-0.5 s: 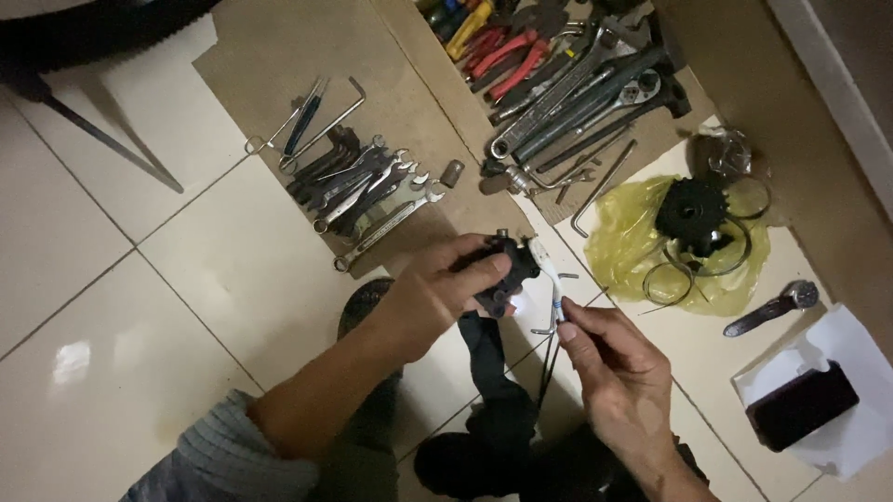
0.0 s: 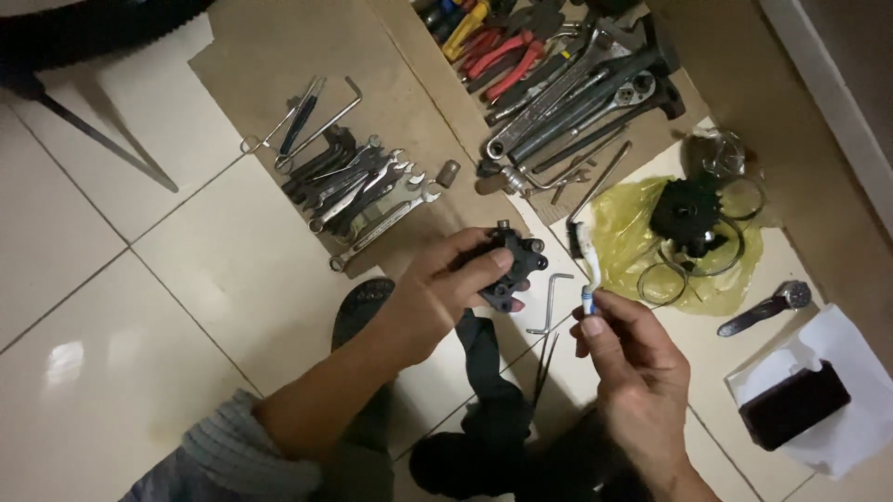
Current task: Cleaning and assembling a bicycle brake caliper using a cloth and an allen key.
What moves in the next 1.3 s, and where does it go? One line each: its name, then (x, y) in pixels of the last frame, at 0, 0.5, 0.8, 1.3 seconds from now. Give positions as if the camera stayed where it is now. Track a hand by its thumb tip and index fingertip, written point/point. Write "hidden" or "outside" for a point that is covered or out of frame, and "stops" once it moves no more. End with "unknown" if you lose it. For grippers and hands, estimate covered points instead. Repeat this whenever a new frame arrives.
white and blue toothbrush: (592, 276) (564, 285) (562, 281) (545, 300)
left hand: (510, 254)/(507, 252) (518, 265)/(515, 256) (504, 300)/(500, 251) (510, 298)/(507, 243)
right hand: (588, 325)/(591, 294) (565, 327)/(568, 300) (560, 332)/(558, 307) (545, 348)/(542, 320)

